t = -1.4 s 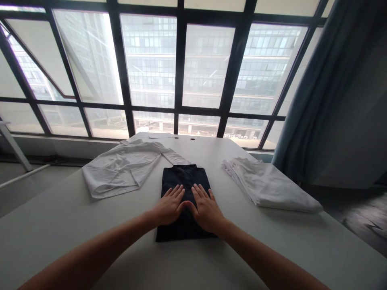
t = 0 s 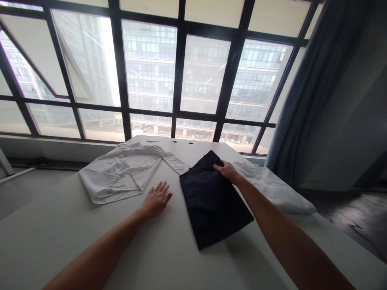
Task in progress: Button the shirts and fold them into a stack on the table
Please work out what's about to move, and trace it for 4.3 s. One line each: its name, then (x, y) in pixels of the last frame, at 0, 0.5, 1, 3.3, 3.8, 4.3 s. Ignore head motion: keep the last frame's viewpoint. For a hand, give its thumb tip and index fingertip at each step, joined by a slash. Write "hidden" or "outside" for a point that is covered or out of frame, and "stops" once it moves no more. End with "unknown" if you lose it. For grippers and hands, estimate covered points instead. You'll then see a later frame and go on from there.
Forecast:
folded navy shirt: (212, 198) (263, 168) (271, 185) (267, 183) stops
white long-sleeved shirt: (123, 172) (123, 172) (123, 172) (180, 200) (179, 218) (185, 203)
left hand: (170, 193)/(170, 186) (172, 195)/(171, 190) (171, 195)/(171, 190) (213, 241)/(219, 239) (168, 225)/(172, 203) (170, 178)/(165, 171)
right hand: (213, 165)/(212, 164) (255, 140)/(256, 140) (239, 174)/(249, 172) (261, 146)/(261, 146) (212, 201)/(214, 194) (207, 175)/(213, 172)

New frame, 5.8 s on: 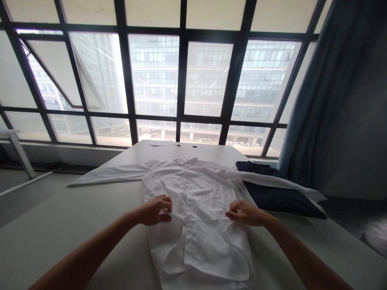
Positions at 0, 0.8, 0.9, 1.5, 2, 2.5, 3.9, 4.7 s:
white long-sleeved shirt: (190, 209) (186, 213) (186, 214) (189, 227) (190, 225) (191, 228) (190, 223) (191, 223)
left hand: (173, 220)/(169, 218) (163, 267)/(164, 267) (162, 262)/(162, 263) (174, 251)/(177, 249) (183, 212)/(181, 211) (186, 208)/(182, 211) (194, 203)/(188, 211) (190, 204)/(187, 211)
right hand: (226, 212)/(237, 223) (220, 277)/(212, 260) (216, 263)/(209, 266) outside (191, 216)/(197, 221) (187, 209)/(192, 214) (188, 206)/(190, 210) (190, 204)/(190, 210)

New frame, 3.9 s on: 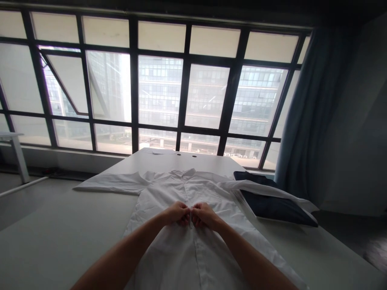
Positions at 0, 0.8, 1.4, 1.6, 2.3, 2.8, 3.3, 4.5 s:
left hand: (195, 207)/(190, 215) (191, 208)/(189, 215) (188, 221)/(188, 209) (184, 207)/(184, 211) (189, 204)/(187, 204) (188, 198)/(186, 205) (190, 198)/(186, 203) (189, 199)/(189, 202)
right hand: (190, 210)/(191, 214) (191, 209)/(191, 214) (197, 220)/(201, 218) (187, 208)/(192, 209) (191, 202)/(191, 205) (191, 201)/(190, 202) (191, 200)/(191, 203) (191, 201)/(193, 205)

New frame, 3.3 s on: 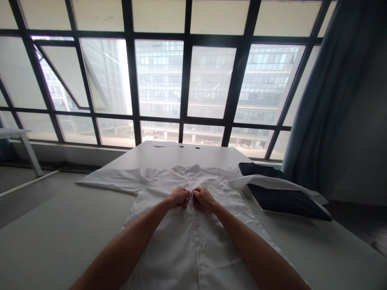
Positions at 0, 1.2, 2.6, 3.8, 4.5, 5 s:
white long-sleeved shirt: (193, 219) (191, 221) hidden (191, 226) (199, 207) (195, 208)
right hand: (194, 194)/(193, 197) (193, 195)/(195, 199) (207, 185)/(211, 181) (225, 238)/(218, 228) (223, 236)/(225, 238) (226, 235)/(223, 219)

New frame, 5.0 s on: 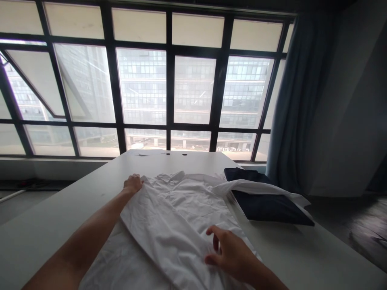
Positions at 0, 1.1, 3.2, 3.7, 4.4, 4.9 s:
white long-sleeved shirt: (174, 228) (171, 224) (177, 238) (176, 233) (168, 253) (169, 248)
left hand: (144, 180)/(141, 179) (156, 185)/(154, 181) (136, 216)/(137, 205) (135, 216)/(137, 205) (128, 201)/(140, 201) (127, 280)/(136, 251)
right hand: (207, 260)/(206, 238) (180, 287)/(172, 244) (248, 179)/(250, 184) (253, 179)/(258, 178) (191, 230)/(185, 233) (194, 216)/(192, 218)

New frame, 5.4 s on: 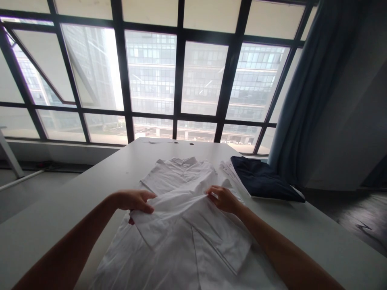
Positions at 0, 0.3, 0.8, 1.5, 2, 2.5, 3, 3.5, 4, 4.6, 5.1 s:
left hand: (153, 214)/(159, 210) (167, 211)/(165, 207) (162, 210)/(167, 193) (180, 215)/(186, 201) (171, 222)/(178, 197) (173, 207)/(178, 197) (175, 218)/(176, 196) (191, 215)/(193, 201) (191, 217)/(194, 199) (191, 217)/(193, 200) (168, 173)/(165, 168)
right hand: (209, 195)/(207, 196) (209, 204)/(210, 205) (222, 191)/(218, 187) (200, 206)/(197, 204) (195, 215)/(194, 218) (159, 252)/(160, 250) (201, 190)/(203, 182) (207, 182)/(209, 176) (204, 170)/(207, 167) (202, 168)/(205, 165) (210, 191)/(214, 185)

